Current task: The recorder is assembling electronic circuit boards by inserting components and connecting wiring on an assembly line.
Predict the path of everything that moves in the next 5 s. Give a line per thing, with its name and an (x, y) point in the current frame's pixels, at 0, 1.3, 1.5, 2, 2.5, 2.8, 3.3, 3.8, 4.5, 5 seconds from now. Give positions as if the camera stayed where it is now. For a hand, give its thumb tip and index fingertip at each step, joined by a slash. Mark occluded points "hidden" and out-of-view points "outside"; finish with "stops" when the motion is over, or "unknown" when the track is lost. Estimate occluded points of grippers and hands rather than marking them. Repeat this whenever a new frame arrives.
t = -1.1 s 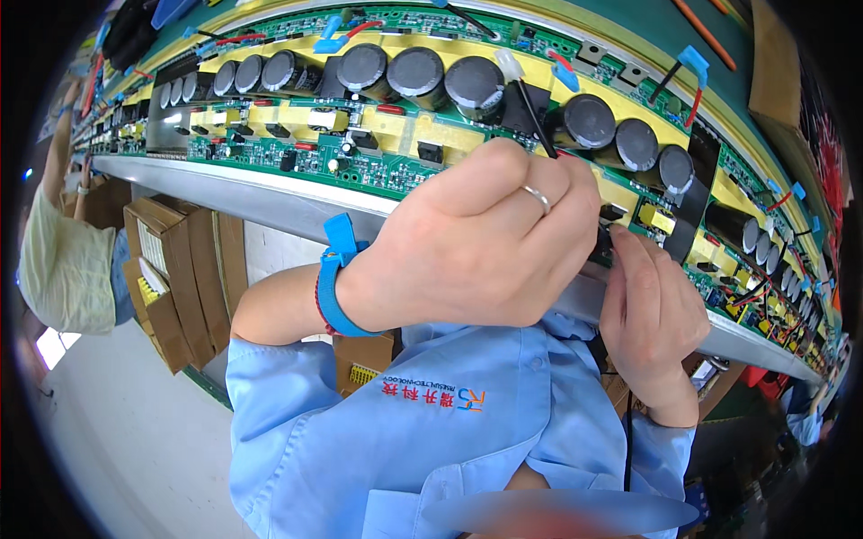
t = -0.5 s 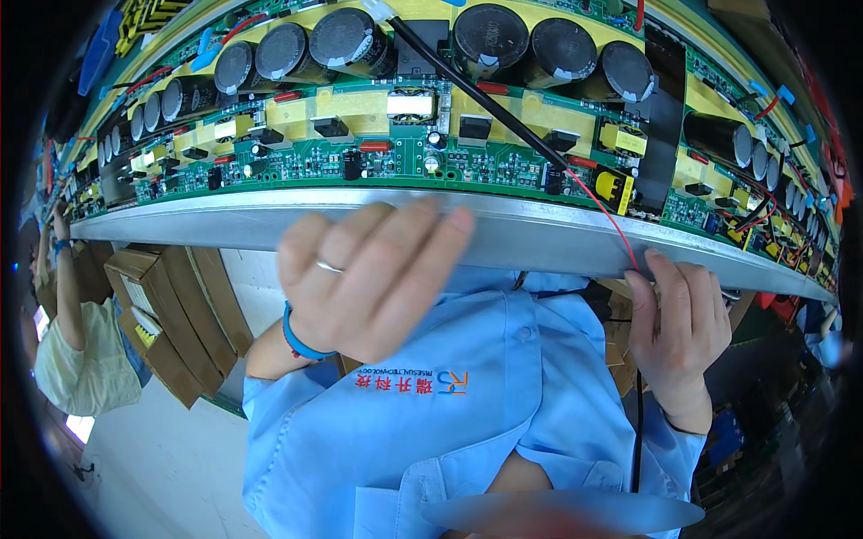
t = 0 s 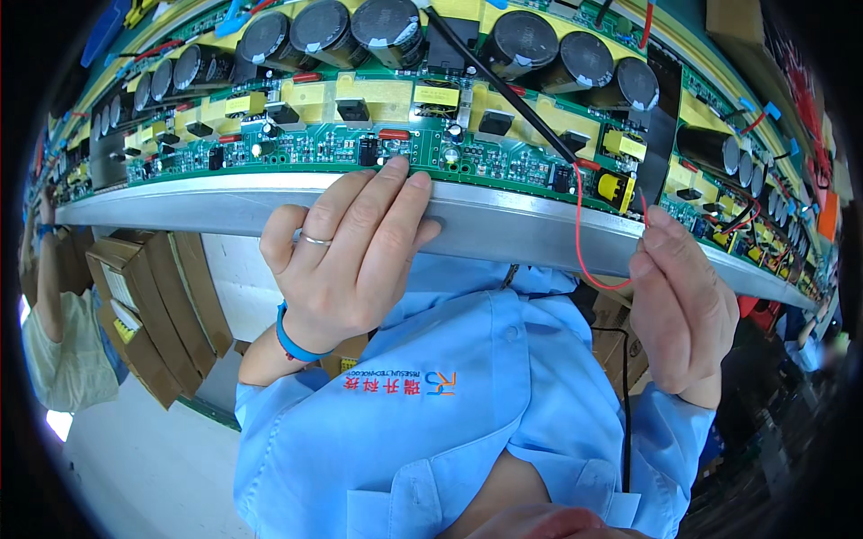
black sleeved cable with red lead and white connector: (523, 112) (549, 110) (584, 117) (598, 128) (616, 135) (616, 131) (622, 135) (613, 135) (598, 125) (598, 125)
green circuit board with large capacitors: (452, 102) (457, 106) (509, 115) (538, 112) (556, 116) (552, 119) (556, 122) (570, 110) stops
left hand: (429, 213)/(413, 177) (453, 242)/(421, 179) (484, 253)/(471, 194) (504, 259)/(501, 194) (517, 253)/(517, 191) (521, 254)/(516, 191) (532, 252)/(522, 190) (412, 146)/(442, 82) unknown
right hand: (643, 251)/(647, 248) (672, 153)/(661, 133) (717, 181)/(708, 161) (727, 187)/(741, 161) (704, 192)/(715, 179) (713, 180)/(715, 177) (710, 182)/(712, 177) (703, 181)/(710, 181) (744, 28)/(752, 27) unknown

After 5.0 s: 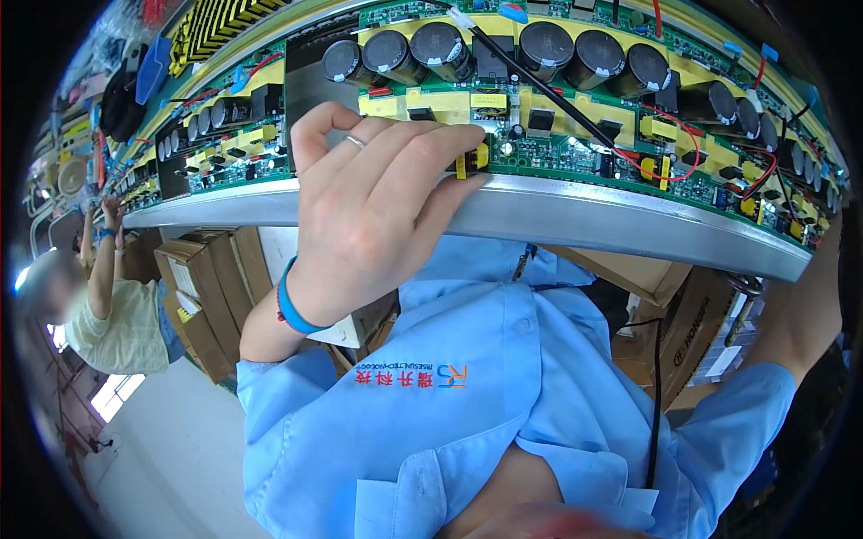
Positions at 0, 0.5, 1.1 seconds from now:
small yellow and black transformer: (472, 160) (492, 151) hidden
black sleeved cable with red lead: hidden (807, 205) (575, 48)
left hand: (465, 179)/(473, 139) (474, 166)/(493, 128) (535, 229)/(545, 198)

